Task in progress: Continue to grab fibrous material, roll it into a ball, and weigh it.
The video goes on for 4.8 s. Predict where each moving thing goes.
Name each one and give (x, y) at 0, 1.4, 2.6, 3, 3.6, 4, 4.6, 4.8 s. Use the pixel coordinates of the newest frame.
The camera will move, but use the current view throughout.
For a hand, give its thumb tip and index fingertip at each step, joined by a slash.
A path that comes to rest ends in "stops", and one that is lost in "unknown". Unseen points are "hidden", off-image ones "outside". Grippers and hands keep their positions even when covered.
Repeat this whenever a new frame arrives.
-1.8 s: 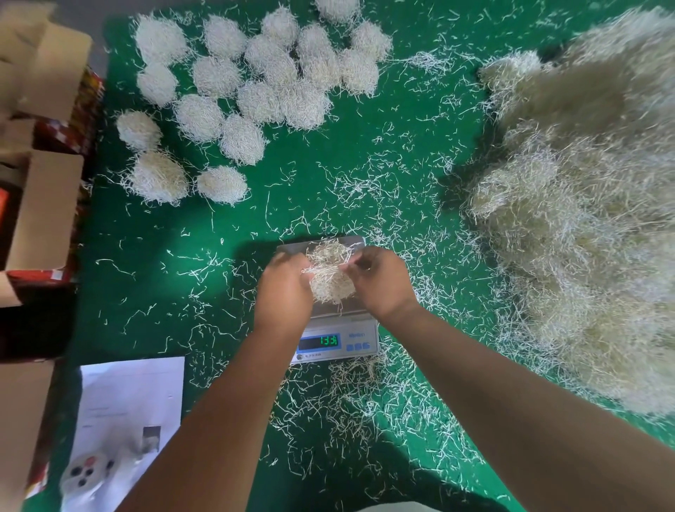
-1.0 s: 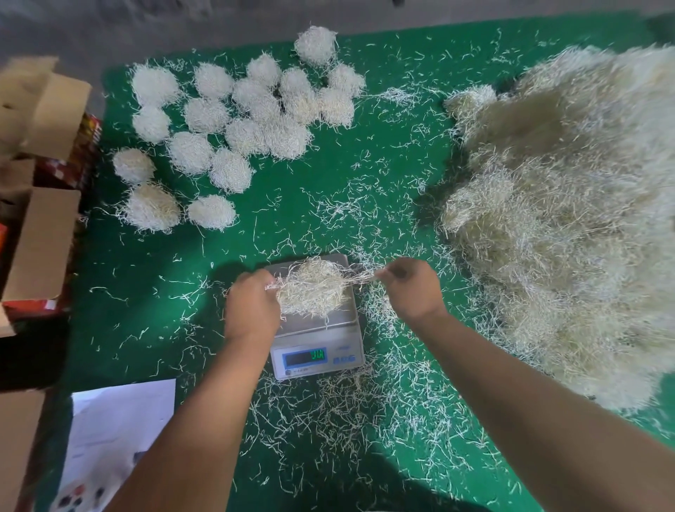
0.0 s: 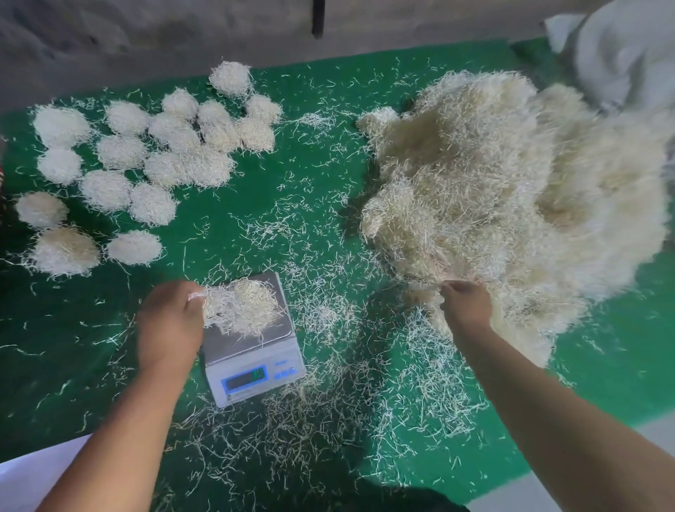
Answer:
white fiber ball: (243, 306) (247, 310) (221, 324) (227, 314) (205, 323) (214, 321) (178, 325) (211, 324)
left hand: (189, 299)/(196, 308) (249, 325)/(245, 295) (208, 328)/(210, 320) (214, 311)/(236, 304) (199, 328)/(212, 321) (202, 321)/(213, 316) (160, 324)/(176, 309) (195, 321)/(217, 310)
right hand: (446, 286)/(442, 289) (262, 333)/(260, 306) (317, 303)/(334, 285) (264, 280)/(253, 282) (359, 305)/(352, 307) (392, 299)/(382, 297) (441, 299)/(452, 292) (386, 298)/(399, 292)

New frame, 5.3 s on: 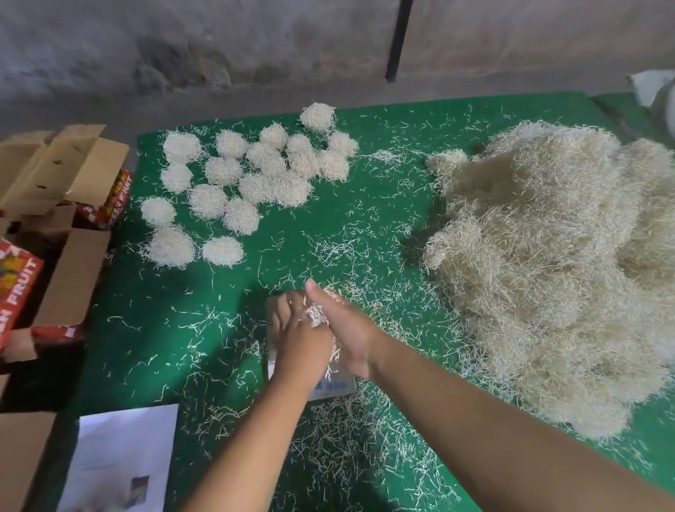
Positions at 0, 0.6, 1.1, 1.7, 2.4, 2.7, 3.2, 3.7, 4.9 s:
white fiber ball: (319, 320) (316, 335) (300, 407) (258, 438) (298, 380) (352, 362) (325, 335) (323, 358) (264, 371)
left hand: (318, 331)/(300, 286) (283, 331)/(323, 343) (304, 384)/(320, 382) (240, 405)/(255, 409) (276, 351)/(289, 333) (304, 344)/(295, 316) (252, 360)/(226, 353) (318, 355)/(322, 330) (240, 343)/(250, 339)
right hand: (317, 268)/(322, 280) (306, 293)/(310, 298) (290, 399)/(296, 384) (262, 414)/(274, 399) (280, 350)/(273, 360) (342, 322)/(336, 335) (319, 310)/(316, 322) (316, 350)/(305, 351) (310, 340)/(266, 369)

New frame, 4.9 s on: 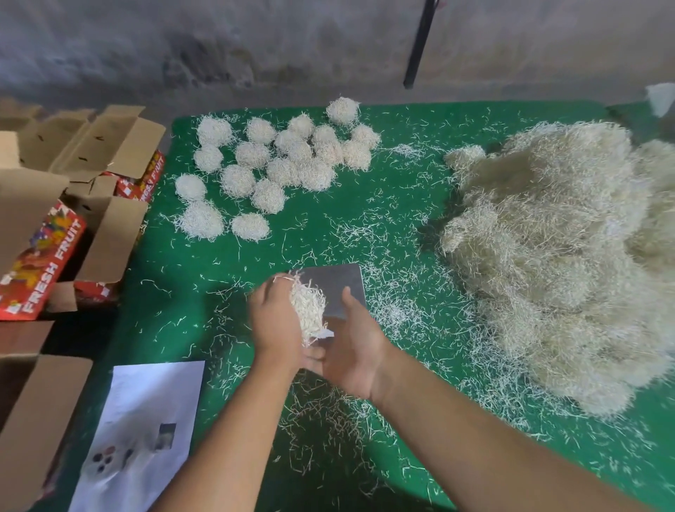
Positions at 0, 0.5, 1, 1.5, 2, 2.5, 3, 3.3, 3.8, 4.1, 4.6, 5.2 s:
white fiber ball: (306, 309) (347, 315) (332, 284) (326, 280) (325, 284) (325, 284) (325, 284) (325, 284) (330, 279) (352, 277) (341, 339) (344, 411)
left hand: (285, 284)/(294, 280) (340, 296)/(340, 278) (342, 299)/(328, 270) (330, 294)/(310, 266) (296, 301)/(304, 289) (285, 326)/(291, 315) (292, 326)/(298, 315) (329, 305)/(294, 290) (350, 282)/(307, 269) (366, 274)/(332, 258) (346, 320)/(347, 304) (379, 408)/(332, 343)
right hand: (346, 288)/(304, 312) (341, 297)/(320, 302) (356, 262)/(336, 283) (361, 267)/(352, 279) (368, 280)/(356, 285) (379, 309)/(366, 313) (384, 313)/(372, 315) (391, 312)/(381, 316) (420, 302)/(407, 302) (400, 272)/(391, 274) (347, 301)/(352, 315) (376, 326)/(370, 340)

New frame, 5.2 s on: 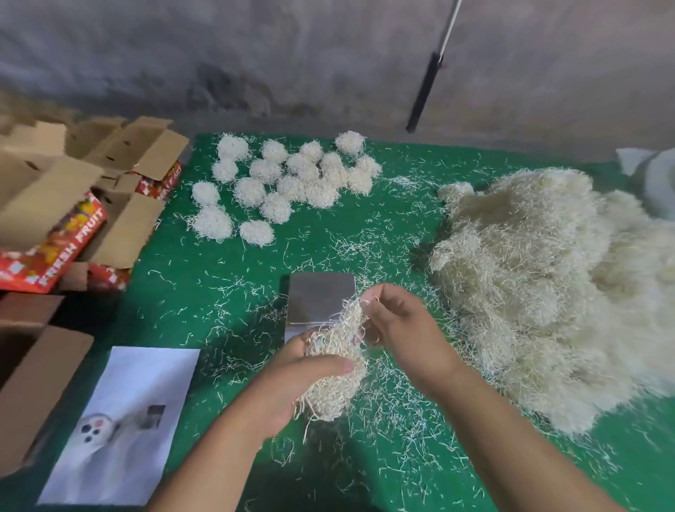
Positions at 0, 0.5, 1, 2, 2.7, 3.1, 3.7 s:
white fiber ball: (333, 367) (446, 412) (448, 426) (491, 384) (429, 341) (369, 382) (326, 292)
left hand: (363, 357)/(326, 322) (482, 402)/(425, 342) (438, 402)/(422, 374) (475, 343)/(454, 314) (402, 329)/(428, 336) (368, 377)/(375, 377) (335, 300)/(316, 278)
right hand: (366, 301)/(359, 313) (467, 326)/(464, 320) (574, 281)/(564, 271) (506, 318)/(461, 310) (416, 312)/(424, 350) (365, 365)/(353, 352) (412, 400)/(412, 399)

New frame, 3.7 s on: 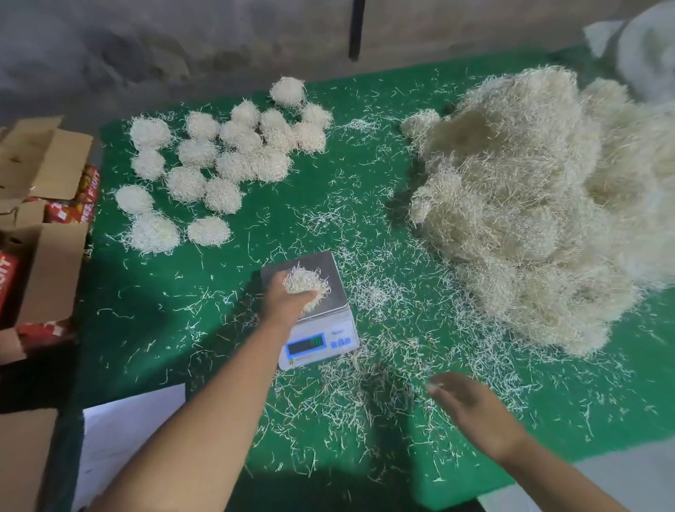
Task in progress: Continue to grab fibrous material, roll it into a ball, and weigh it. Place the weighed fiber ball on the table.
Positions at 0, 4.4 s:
white fiber ball: (305, 286) (187, 210)
left hand: (317, 292)/(289, 271) (271, 223)/(241, 198)
right hand: (428, 388)/(426, 382) (388, 368)/(412, 337)

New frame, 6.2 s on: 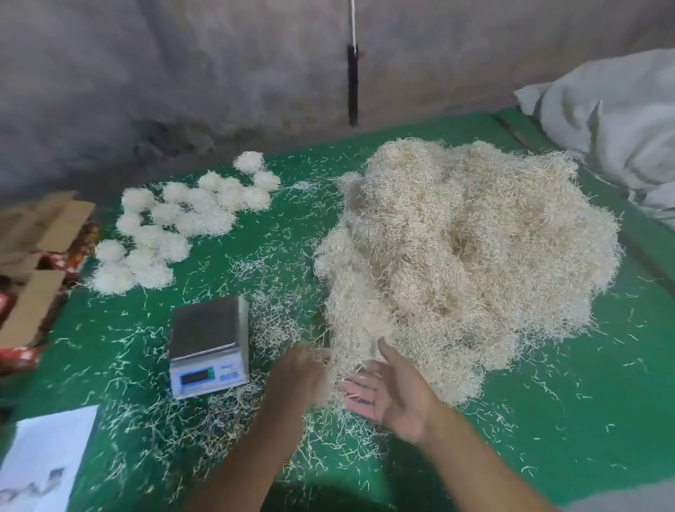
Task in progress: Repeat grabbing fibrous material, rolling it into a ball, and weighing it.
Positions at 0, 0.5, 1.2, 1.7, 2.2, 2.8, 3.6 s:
loose white fiber clump: (332, 354) (262, 439) (208, 423) (273, 391) (291, 397) (261, 441) (221, 412)

